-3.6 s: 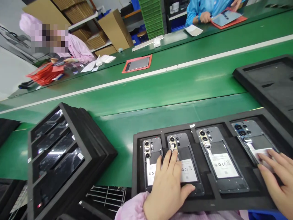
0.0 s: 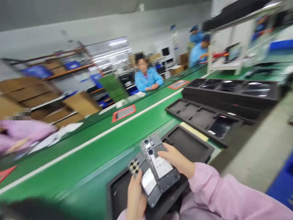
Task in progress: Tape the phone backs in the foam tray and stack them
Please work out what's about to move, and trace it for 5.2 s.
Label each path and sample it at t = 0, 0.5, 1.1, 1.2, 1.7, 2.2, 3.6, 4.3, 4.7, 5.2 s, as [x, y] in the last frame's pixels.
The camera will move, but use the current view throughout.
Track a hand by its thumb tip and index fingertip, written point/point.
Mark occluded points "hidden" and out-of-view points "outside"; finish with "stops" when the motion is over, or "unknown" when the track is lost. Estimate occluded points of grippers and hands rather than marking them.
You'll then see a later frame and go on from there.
stack of black phones: [155, 170] [142, 168] [151, 200] [152, 201] [158, 206] [161, 209] [150, 187] [148, 187] [150, 186] [151, 179]
right hand: [155, 155]/[151, 151] [141, 182]/[143, 158] outside/[145, 180] outside/[147, 185] outside/[149, 190] outside/[150, 191] [152, 175]/[147, 169] [153, 174]/[144, 169] [154, 173]/[145, 167] [152, 192]/[149, 203]

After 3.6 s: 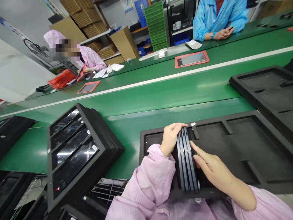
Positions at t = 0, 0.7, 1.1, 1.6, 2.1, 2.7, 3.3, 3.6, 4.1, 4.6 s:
stack of black phones: [187, 160] [186, 160] [188, 160] [192, 156] [201, 181] [207, 212] outside outside [208, 218] [206, 211]
left hand: [183, 123]/[187, 126] [185, 128]/[187, 125] [187, 130]/[190, 127] [191, 130]/[188, 122] outside/[182, 160] [204, 210]/[193, 188] outside/[198, 199] [202, 219]/[198, 200] [196, 209]/[189, 189] [197, 208]/[186, 185]
right hand: [197, 154]/[187, 142] [198, 154]/[186, 141] [199, 153]/[188, 141] [194, 171]/[187, 177] [200, 200]/[201, 172] outside/[213, 209] outside outside outside outside/[211, 213]

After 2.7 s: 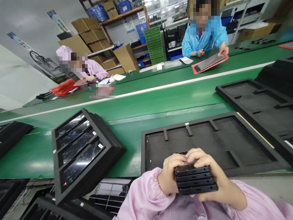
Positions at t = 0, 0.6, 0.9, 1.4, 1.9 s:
stack of black phones: [194, 177] [196, 183] [196, 183] [196, 183] [194, 179]
left hand: [194, 182]/[185, 165] [192, 188]/[188, 170] [192, 185]/[188, 170] [189, 186]/[183, 171] [189, 184]/[181, 167]
right hand: [204, 202]/[197, 171] [206, 215]/[198, 180] [206, 215]/[199, 178] [207, 213]/[199, 178] [202, 205]/[196, 173]

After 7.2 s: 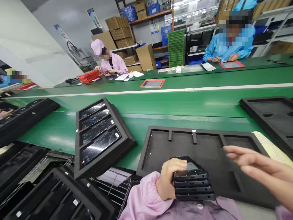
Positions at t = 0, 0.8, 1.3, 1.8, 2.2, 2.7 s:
stack of black phones: [192, 182] [192, 183] [192, 181] [195, 188] [195, 189] [194, 187]
right hand: [231, 166]/[233, 173] [197, 175]/[198, 187] [197, 174]/[195, 176] [206, 188]/[212, 191] [207, 189]/[212, 197] [207, 187]/[209, 193]

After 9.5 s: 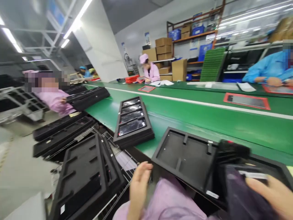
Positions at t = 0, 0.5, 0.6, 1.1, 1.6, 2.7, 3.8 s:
stack of black phones: [247, 194] [264, 205] [271, 205] [268, 186] [260, 195] [258, 202] [258, 201]
black phone with white label: [219, 170] [172, 145] [170, 146] [177, 148] stops
left hand: [144, 170]/[144, 165] [171, 138]/[171, 135] [169, 137]/[169, 135] [242, 210]/[226, 151] [242, 193]/[246, 178] [246, 197]/[241, 188] [252, 201]/[241, 186]
right hand: [230, 166]/[228, 165] [262, 182]/[246, 170] [269, 182]/[254, 172] [273, 197]/[267, 181] [263, 202]/[260, 187] outside/[265, 197] [266, 217]/[261, 194]

